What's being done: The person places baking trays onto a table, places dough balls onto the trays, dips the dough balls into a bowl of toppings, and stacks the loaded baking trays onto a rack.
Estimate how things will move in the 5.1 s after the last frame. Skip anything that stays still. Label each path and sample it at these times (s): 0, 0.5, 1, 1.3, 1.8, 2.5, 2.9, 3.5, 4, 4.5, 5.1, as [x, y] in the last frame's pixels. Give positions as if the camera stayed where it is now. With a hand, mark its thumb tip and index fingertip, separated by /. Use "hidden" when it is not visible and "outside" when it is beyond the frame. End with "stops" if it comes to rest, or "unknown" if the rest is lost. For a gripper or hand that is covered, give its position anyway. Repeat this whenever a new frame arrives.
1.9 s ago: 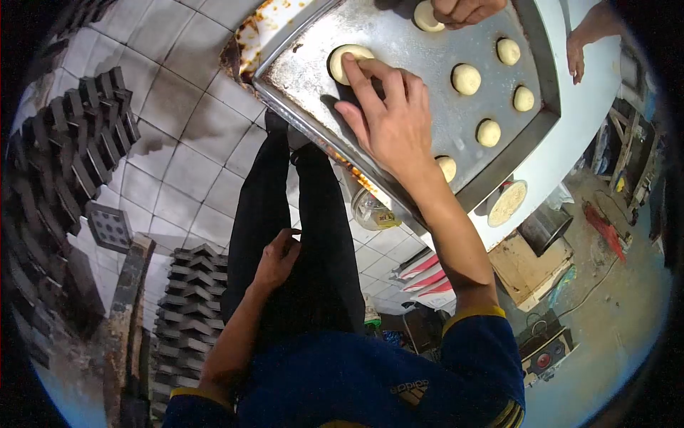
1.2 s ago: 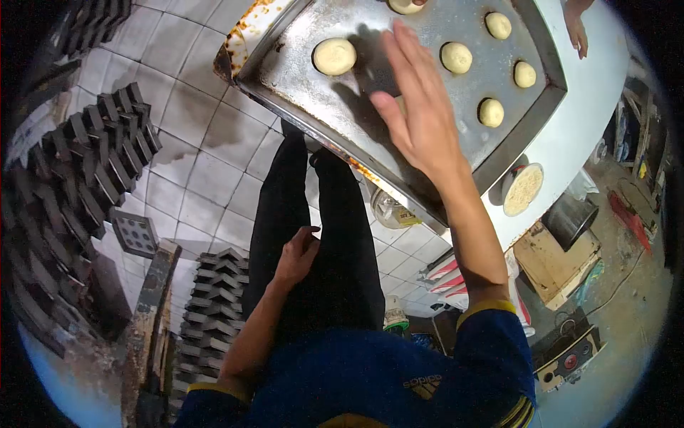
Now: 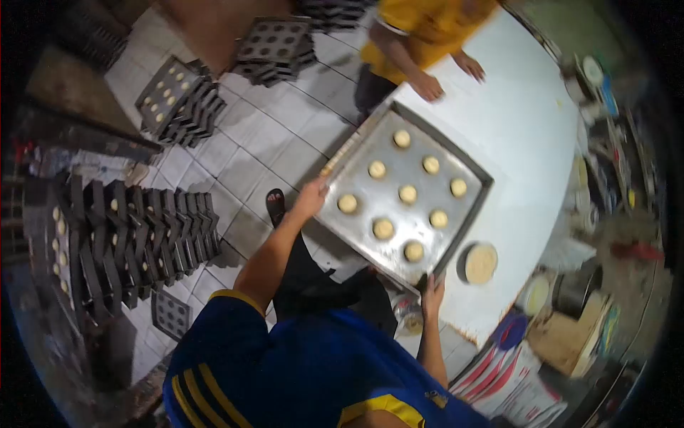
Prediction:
metal baking tray with nine dough balls: [407, 194] [227, 114] [159, 82] [159, 87] stops
stained metal baking tray with nine dough balls: [59, 251] [59, 251] [59, 251] [59, 251] [59, 251] [59, 251] [62, 256] [213, 236] [405, 188] [412, 187] [412, 187]
left hand: [329, 189]/[328, 176] [174, 164]/[174, 156] [153, 114]/[147, 116] [158, 103]/[153, 110] [155, 129]/[151, 135] [76, 341]/[83, 339] [74, 325]/[72, 316] [153, 321]/[146, 292] [320, 206]/[320, 180] [315, 202]/[312, 188] [350, 289]/[350, 282]
right hand: [430, 275]/[435, 270] [264, 129]/[278, 126] [198, 71]/[209, 68] [222, 86]/[238, 88] [230, 98]/[242, 102] [253, 178]/[261, 181] [242, 246]/[249, 242] [353, 315]/[332, 283] [449, 260]/[461, 243] [487, 258]/[488, 256] [473, 246]/[472, 246]

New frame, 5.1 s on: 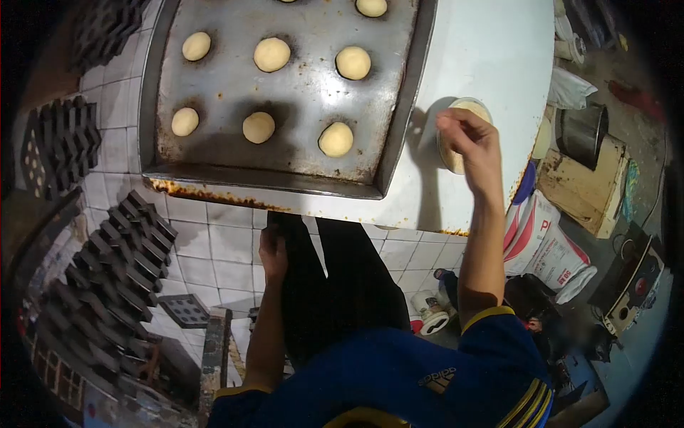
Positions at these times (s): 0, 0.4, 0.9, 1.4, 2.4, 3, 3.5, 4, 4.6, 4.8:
left hand: [280, 237]/[277, 226] [277, 243]/[274, 232] [272, 243]/[271, 232] [263, 248]/[264, 238] [259, 251]/[257, 240] stops
right hand: [442, 120]/[439, 117] [359, 61]/[359, 54] [435, 128]/[437, 115] [456, 156]/[464, 151] [471, 136]/[475, 133] [252, 137]/[248, 126] [326, 137]/[326, 111] [442, 155]/[446, 149] [420, 149]/[424, 144] [342, 153]/[342, 143]

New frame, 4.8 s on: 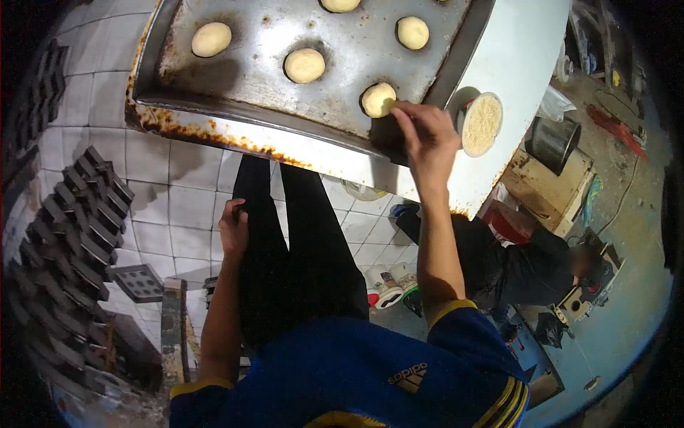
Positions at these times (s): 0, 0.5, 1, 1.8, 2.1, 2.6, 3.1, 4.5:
right hand: [399, 114]/[402, 104] [371, 143]/[382, 100] [481, 124]/[485, 122] outside [338, 9]/outside [497, 123]/[501, 121] [489, 103]/[484, 97] [257, 16]/outside

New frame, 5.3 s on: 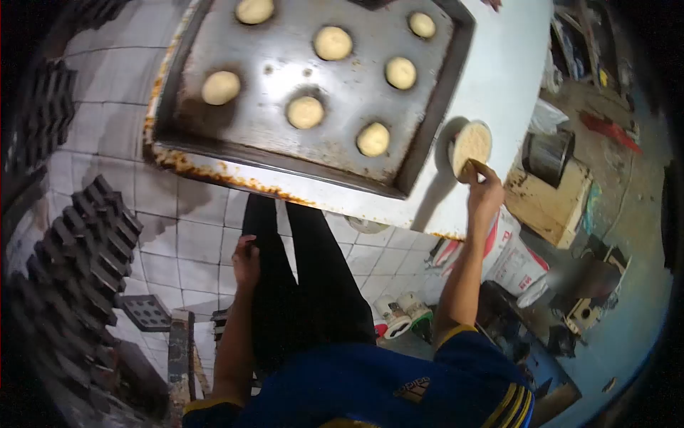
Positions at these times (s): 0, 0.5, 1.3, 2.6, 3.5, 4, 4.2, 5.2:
left hand: [254, 249]/[253, 238] [249, 251]/[247, 241] [171, 86]/[155, 96] unknown
right hand: [472, 166]/[476, 162] [476, 159]/[477, 155] [432, 153]/[430, 168] unknown

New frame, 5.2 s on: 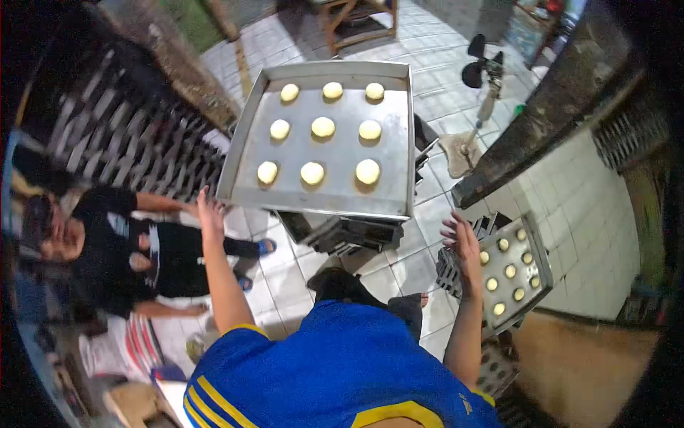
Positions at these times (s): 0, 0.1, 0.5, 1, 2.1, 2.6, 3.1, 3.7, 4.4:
shiny metal baking tray with nine dough balls: [323, 128] [323, 128] [323, 125] [398, 307] [309, 406] stops
left hand: [203, 191]/[209, 186] [208, 172]/[218, 164] [226, 151]/[243, 142] [291, 207]/[318, 177] [325, 380]/[340, 387] [343, 381]/[352, 374] [342, 380]/[349, 376] [344, 369]/[352, 372] [340, 372]/[349, 374]
right hand: [461, 224]/[452, 213] [432, 206]/[428, 195] [401, 192]/[415, 173] [323, 385]/[351, 388] outside [260, 425]/[257, 426] [278, 421]/[279, 421] [272, 421]/[274, 427] [252, 418]/[252, 417]

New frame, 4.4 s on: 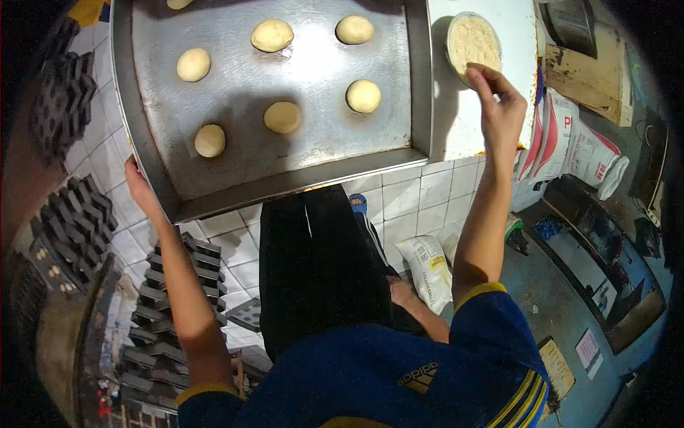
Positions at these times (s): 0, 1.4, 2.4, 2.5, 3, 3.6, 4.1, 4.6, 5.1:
right hand: [470, 72]/[470, 69] [472, 59]/[478, 55] [260, 51]/[256, 38] [266, 61]/[257, 41] [487, 56]/[491, 53] [476, 51]/[471, 49] [281, 125]/[275, 113] [425, 81]/[425, 68] [464, 73]/[469, 71]

